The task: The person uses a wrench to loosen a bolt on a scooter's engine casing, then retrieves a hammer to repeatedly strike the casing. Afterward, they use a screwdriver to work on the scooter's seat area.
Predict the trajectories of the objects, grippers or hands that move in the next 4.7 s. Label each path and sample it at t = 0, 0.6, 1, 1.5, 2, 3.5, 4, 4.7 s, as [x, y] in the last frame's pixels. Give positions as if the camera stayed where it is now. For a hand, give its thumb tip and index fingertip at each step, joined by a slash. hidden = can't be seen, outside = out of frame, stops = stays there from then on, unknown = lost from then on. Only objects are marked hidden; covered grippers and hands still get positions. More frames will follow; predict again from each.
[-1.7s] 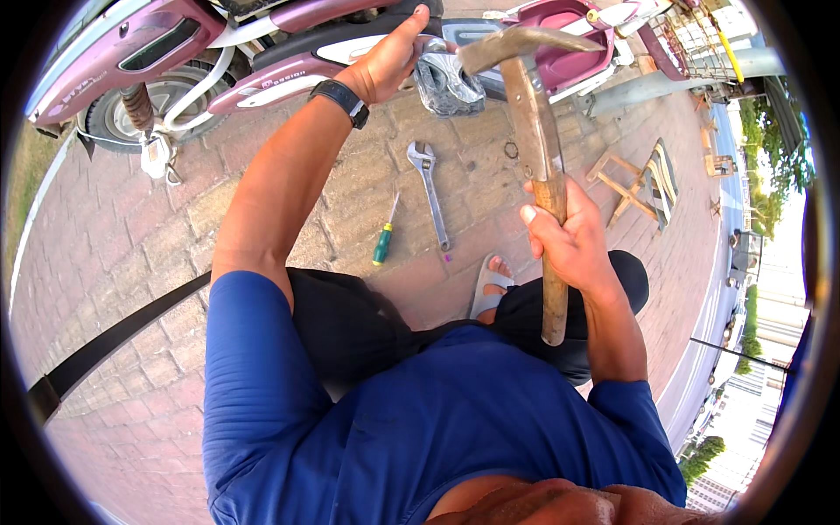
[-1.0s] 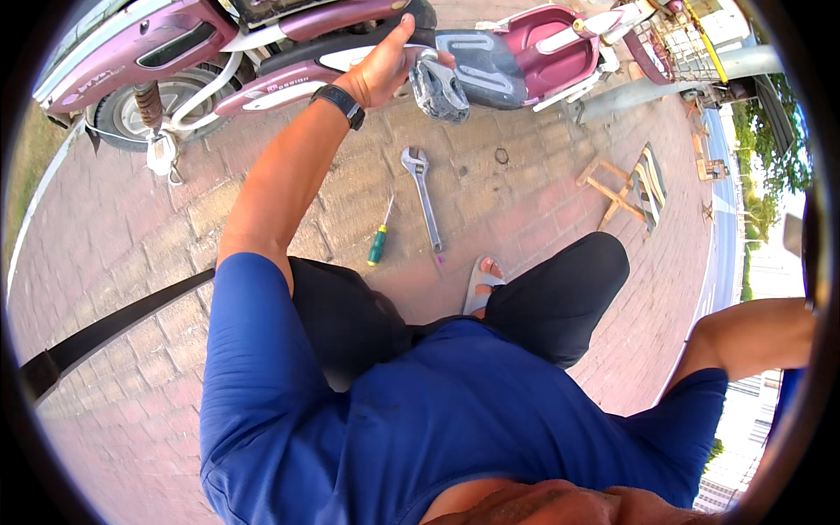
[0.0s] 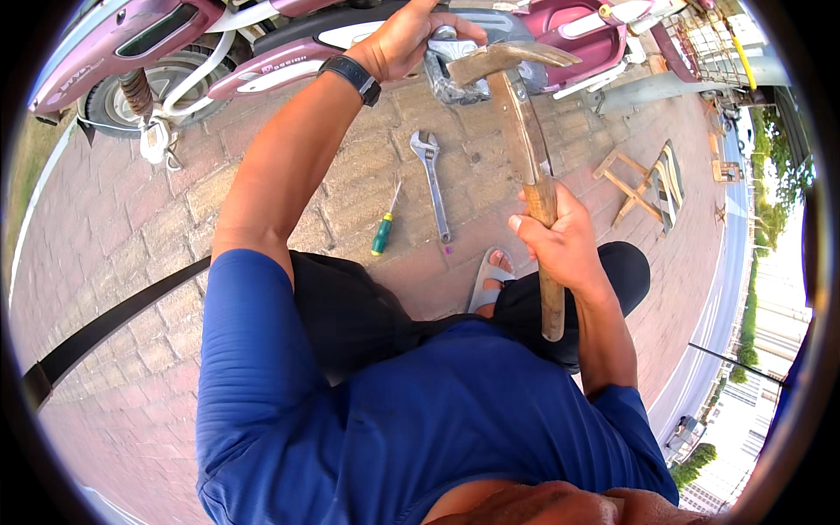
claw hammer with wooden handle: [539, 181] [544, 171] [607, 178] [680, 191] [540, 175] [650, 136] [573, 198] [559, 188]
plastic-wrapped metal scooter pedal: [454, 72] [460, 72] [465, 68] [436, 69] [445, 71] [449, 64] [372, 52] [473, 75]
left hand: outside/[482, 40] outside/[482, 38] outside/[488, 40] outside/[465, 34] outside/[474, 38] outside/[465, 34] outside/[440, 16] [478, 14]/[489, 49]
right hand: [516, 219]/[521, 197] [524, 208]/[531, 186] [777, 276]/[795, 238] [638, 198]/[647, 188] [512, 212]/[522, 194] [613, 185]/[619, 166] [549, 223]/[557, 219] [536, 219]/[549, 200]

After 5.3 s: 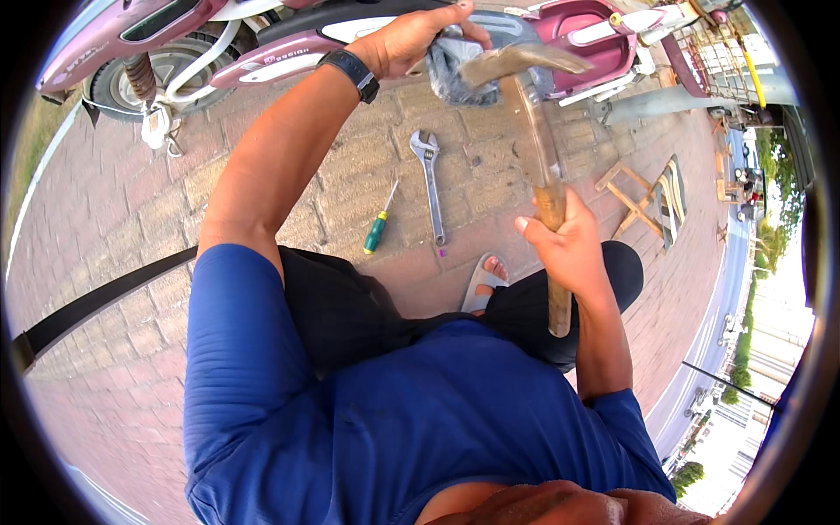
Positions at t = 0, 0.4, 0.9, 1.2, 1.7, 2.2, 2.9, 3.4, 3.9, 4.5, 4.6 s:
claw hammer with wooden handle: [549, 185] [547, 185] [804, 299] [748, 227] [642, 218] [538, 182] [548, 186] [545, 190] [543, 213] [540, 241] [545, 234]
plastic-wrapped metal scooter pedal: [459, 72] [459, 73] [461, 67] [453, 65] [452, 68] [450, 70] [460, 74] [465, 73] [473, 71] [483, 69] [515, 87]
left hand: [466, 3]/[487, 40] outside/[486, 37] outside/[478, 31] outside/[475, 38] outside/[484, 27] outside/[481, 33] outside/[488, 43] outside/[490, 44] outside/[496, 40] unknown
right hand: [524, 220]/[535, 202] [523, 218]/[536, 199] [718, 225]/[729, 195] [631, 253]/[646, 238] [600, 235]/[613, 223] [511, 219]/[522, 201] [525, 221]/[532, 202] [518, 224]/[530, 209] unknown

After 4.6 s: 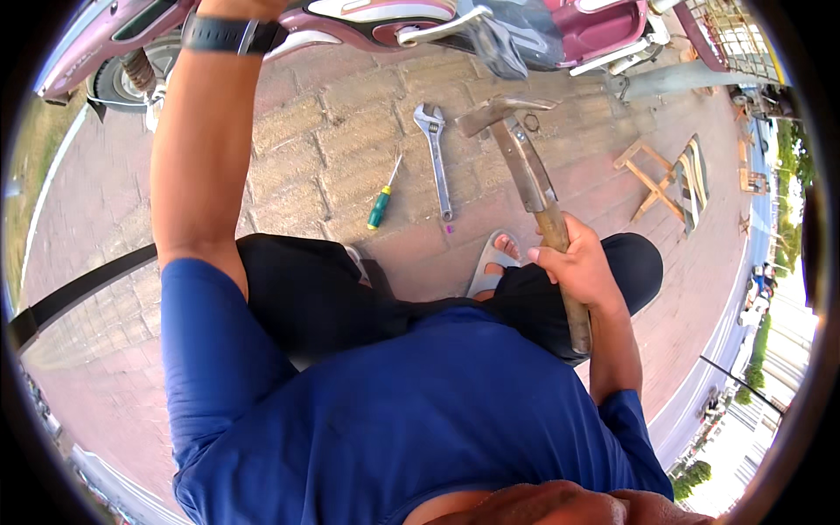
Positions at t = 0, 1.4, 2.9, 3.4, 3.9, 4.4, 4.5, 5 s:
claw hammer with wooden handle: [547, 210] [530, 179] [562, 160] [553, 155] [559, 149] [555, 149] [561, 147] [642, 206]
plastic-wrapped metal scooter pedal: [497, 47] [394, 48] [464, 48] [460, 47] [462, 43] [465, 42] [470, 40] [455, 35]
right hand: [532, 252]/[533, 231] [518, 224]/[517, 210] [537, 198]/[542, 175] [534, 195]/[545, 173] [533, 194]/[544, 173] [529, 191]/[540, 173] [540, 193]/[551, 178] [603, 165]/[606, 163]

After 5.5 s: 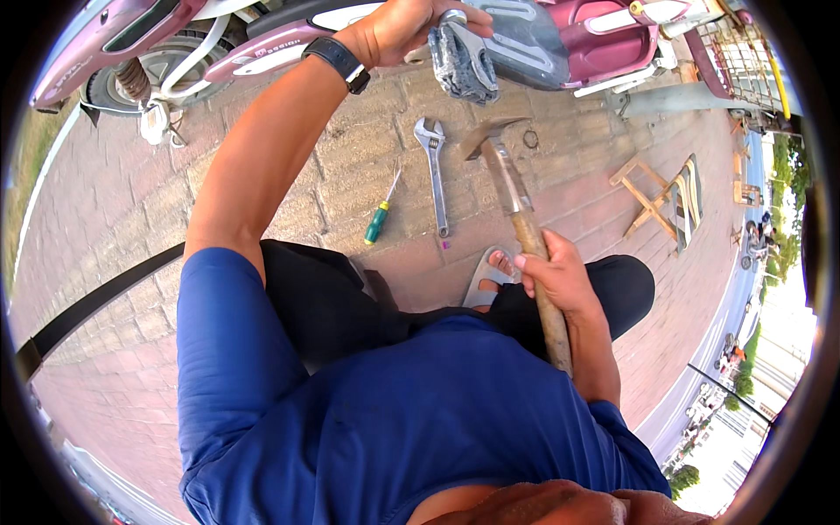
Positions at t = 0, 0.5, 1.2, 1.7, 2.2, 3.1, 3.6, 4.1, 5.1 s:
claw hammer with wooden handle: [522, 217] [554, 180] [589, 175] [561, 183] [633, 200] [552, 172] [549, 169] [549, 175] [549, 186]
plastic-wrapped metal scooter pedal: [463, 63] [456, 62] [472, 59] [473, 50] [452, 49] [462, 62] [466, 57] [468, 54] [451, 57]
left hand: outside/[486, 28] outside/[486, 27] outside/[495, 24] outside/[496, 22] outside/[487, 21] outside/[494, 29] outside/[501, 24] outside/[486, 15] [472, 4]/[483, 9]
right hand: [517, 259]/[518, 244] [536, 228]/[537, 199] [566, 229]/[573, 206] [630, 204]/[639, 198] [590, 228]/[602, 215] [528, 212]/[540, 193] [524, 211]/[537, 194] unknown

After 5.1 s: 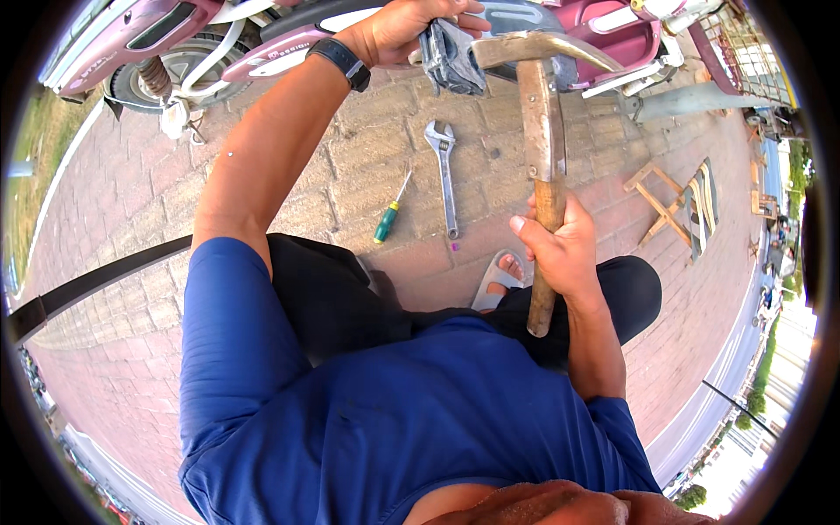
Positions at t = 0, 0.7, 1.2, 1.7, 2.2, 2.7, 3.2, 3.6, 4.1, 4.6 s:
claw hammer with wooden handle: [549, 180] [554, 163] [551, 163] [634, 182] [710, 209] [585, 187] [549, 174] [550, 162] [541, 161] hidden
plastic-wrapped metal scooter pedal: [451, 56] [466, 61] [471, 59] [474, 55] [519, 80] [466, 56] [444, 58] [441, 56] [447, 56] [461, 55]
left hand: [467, 3]/[482, 10] outside/[495, 26] outside/[495, 26] outside/[496, 19] outside/[492, 29] outside/[485, 26] [474, 5]/[476, 31] outside/[477, 28] outside/[480, 25] outside/[485, 24]
right hand: [518, 221]/[530, 204] [531, 207]/[540, 189] [528, 209]/[544, 189] unknown

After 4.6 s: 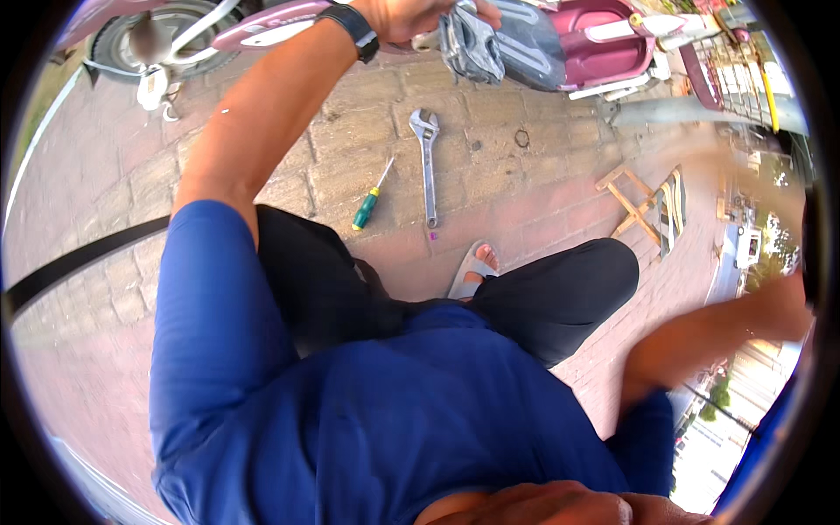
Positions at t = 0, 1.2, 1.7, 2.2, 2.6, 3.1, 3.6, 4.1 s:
claw hammer with wooden handle: hidden [567, 156] [558, 156] [646, 196] [701, 229] [571, 165] [542, 166] [527, 169]
plastic-wrapped metal scooter pedal: [471, 47] [476, 53] [482, 50] [488, 54] [463, 47] [461, 51] [484, 61] [513, 93]
left hand: outside/[498, 21] outside/[504, 24] outside/[512, 23] outside/[510, 28] outside/[493, 12] outside/[490, 7] [483, 58]/[433, 46] [512, 106]/[492, 112]
right hand: [787, 254]/[785, 255] [536, 196]/[548, 181] [525, 196]/[538, 181] [792, 265]/[796, 257] [669, 217]/[673, 221] [534, 200]/[539, 194] [509, 197]/[512, 198] [500, 193]/[502, 195]

